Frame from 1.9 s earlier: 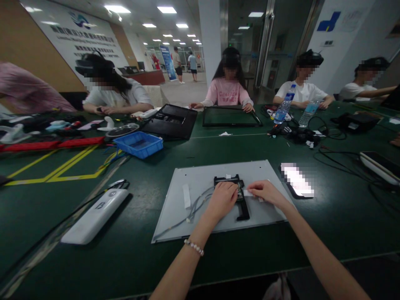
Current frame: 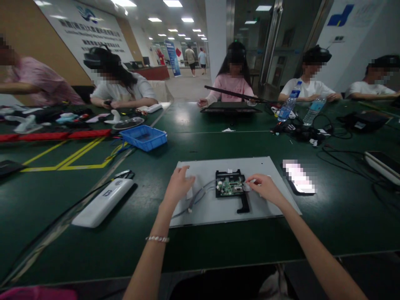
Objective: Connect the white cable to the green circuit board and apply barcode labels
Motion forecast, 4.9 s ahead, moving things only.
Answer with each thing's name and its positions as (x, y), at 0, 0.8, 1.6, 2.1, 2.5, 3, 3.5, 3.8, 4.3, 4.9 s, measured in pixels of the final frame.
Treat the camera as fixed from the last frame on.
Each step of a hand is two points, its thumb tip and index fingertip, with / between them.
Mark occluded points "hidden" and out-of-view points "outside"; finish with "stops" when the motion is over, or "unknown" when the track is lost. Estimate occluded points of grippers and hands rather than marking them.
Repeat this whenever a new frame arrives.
long white tape strip: (189, 191) (198, 194) (203, 200) (201, 199) (202, 198) (197, 194) (202, 197) (204, 198) (200, 198) (186, 191)
short white ribbon cable: (247, 187) hidden (247, 190) (247, 190) (248, 189) (248, 189) (258, 182) stops
left hand: (195, 177)/(193, 167) (191, 183)/(191, 184) (202, 200)/(203, 197) (201, 200)/(198, 194) (201, 201)/(197, 192) (209, 207)/(211, 201) (206, 202)/(209, 198) (198, 196)/(205, 191) (200, 199)/(202, 195) (189, 188)/(187, 190)
right hand: (250, 184)/(246, 184) (232, 195)/(224, 188) (205, 231)/(203, 207) (205, 241)/(205, 211) (239, 200)/(233, 193) (251, 194)/(247, 190) (264, 184)/(257, 180) (269, 184)/(260, 179) (266, 185)/(258, 181) (261, 181)/(255, 176)

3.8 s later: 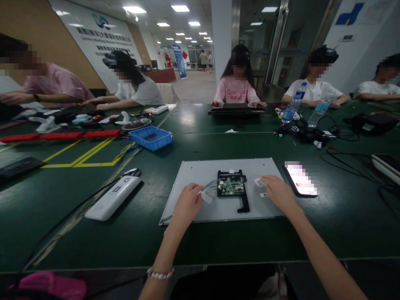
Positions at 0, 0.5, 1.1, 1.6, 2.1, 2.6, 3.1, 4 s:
long white tape strip: (206, 197) (202, 196) (189, 189) (189, 187) (188, 188) stops
small white tape piece: (232, 171) (232, 171) (232, 171) (232, 172) (246, 165) (255, 171) stops
left hand: (199, 194)/(206, 189) (201, 197)/(204, 193) (191, 187)/(190, 188) (188, 186)/(186, 181) (190, 184)/(190, 178) (227, 186)/(222, 166) (225, 197)/(224, 167) (227, 199)/(227, 169)
right hand: (269, 185)/(260, 179) (266, 186)/(258, 182) (261, 182)/(256, 176) (233, 175)/(231, 174) (248, 167)/(244, 167) (262, 175)/(256, 171) (261, 182)/(258, 172) (258, 174)/(256, 173)

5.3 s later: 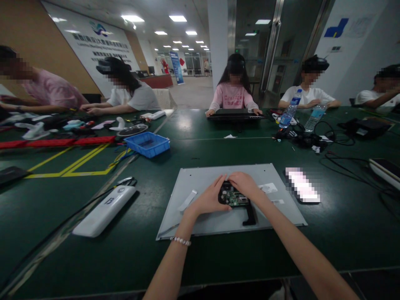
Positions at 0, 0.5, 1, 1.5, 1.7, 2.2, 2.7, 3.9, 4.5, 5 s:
long white tape strip: (188, 201) (188, 201) (188, 201) (188, 201) (188, 201) (188, 201) (188, 201) (191, 203) (202, 201) (201, 208)
short white ribbon cable: (262, 186) (262, 186) (262, 186) (267, 185) (258, 195) (253, 196) (252, 196) (253, 199) stops
left hand: (229, 211)/(227, 175) (230, 211)/(227, 175) (233, 206)/(230, 174) (237, 197)/(241, 180) (243, 201)/(249, 188) (249, 208)/(254, 199) (249, 208)/(254, 200) (189, 193)/(190, 193) (195, 193)/(197, 186) (199, 198)/(202, 198)
right hand: (232, 181)/(229, 183) (231, 182)/(229, 182) (270, 188)/(265, 182) (270, 189)/(266, 184) (264, 193)/(260, 190) (255, 197)/(253, 196) (256, 200)/(253, 200) (256, 198)/(253, 198) (228, 216)/(220, 213) (204, 244)/(203, 218)

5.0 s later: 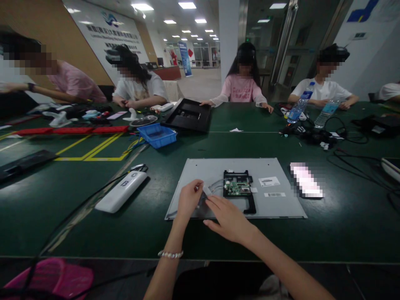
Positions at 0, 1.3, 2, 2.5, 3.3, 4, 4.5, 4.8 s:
long white tape strip: (204, 194) (208, 192) (209, 190) (204, 187) (197, 181) (200, 181) stops
short white ribbon cable: (254, 189) (254, 189) (254, 189) (254, 189) (267, 181) stops
small white tape piece: (231, 172) (231, 172) (231, 172) (231, 172) (231, 172) (232, 170) (251, 171) (262, 172)
left hand: (203, 185)/(205, 185) (208, 196)/(209, 189) (214, 202)/(211, 192) (211, 202)/(215, 198) (198, 190)/(201, 188) (225, 187)/(226, 179) (230, 184)/(226, 172) (230, 184)/(227, 173)
right hand: (206, 224)/(205, 202) (204, 244)/(204, 206) (251, 207)/(243, 196) (259, 195)/(253, 190) (277, 185)/(270, 181) (234, 173)/(231, 169) (244, 168)/(239, 167) (267, 174)/(260, 171)

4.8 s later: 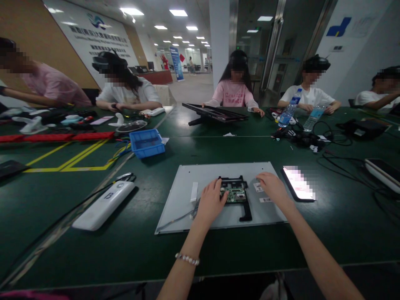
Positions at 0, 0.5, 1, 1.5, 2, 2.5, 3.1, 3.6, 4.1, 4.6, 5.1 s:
short white ribbon cable: (263, 185) (263, 185) (264, 187) (269, 184) (262, 184) (261, 184) (261, 184) (263, 184) (257, 187) (250, 192) (252, 193)
small white tape piece: (258, 178) (256, 185) (256, 185) (264, 178) (260, 171) (224, 176) stops
left hand: (226, 192)/(222, 180) (226, 192)/(223, 181) (240, 187)/(241, 179) (263, 180)/(267, 179) (257, 173)/(259, 175) (222, 173)/(226, 174) (223, 175)/(226, 173) (223, 173)/(226, 172) (227, 178)/(231, 178) (248, 201)/(252, 197) (248, 202)/(252, 196)
right hand: (263, 180)/(255, 177) (272, 186)/(264, 181) (263, 189)/(260, 181) (270, 188)/(265, 181) (270, 188)/(264, 183) (269, 188)/(264, 184) (269, 188)/(264, 184) (270, 188)/(264, 186) (262, 189)/(259, 187) (253, 194)/(249, 194) (254, 197)/(250, 197)

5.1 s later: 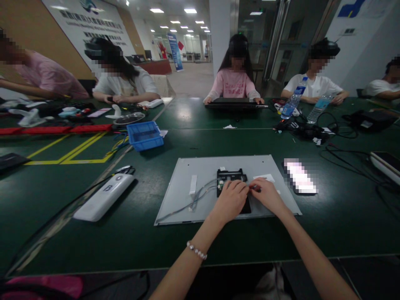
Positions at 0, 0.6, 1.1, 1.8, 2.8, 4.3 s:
left hand: (246, 196)/(250, 190) (192, 178)/(196, 175) (224, 171)/(223, 172) (220, 167)/(222, 166) (223, 165)/(225, 164) (235, 181)/(243, 180)

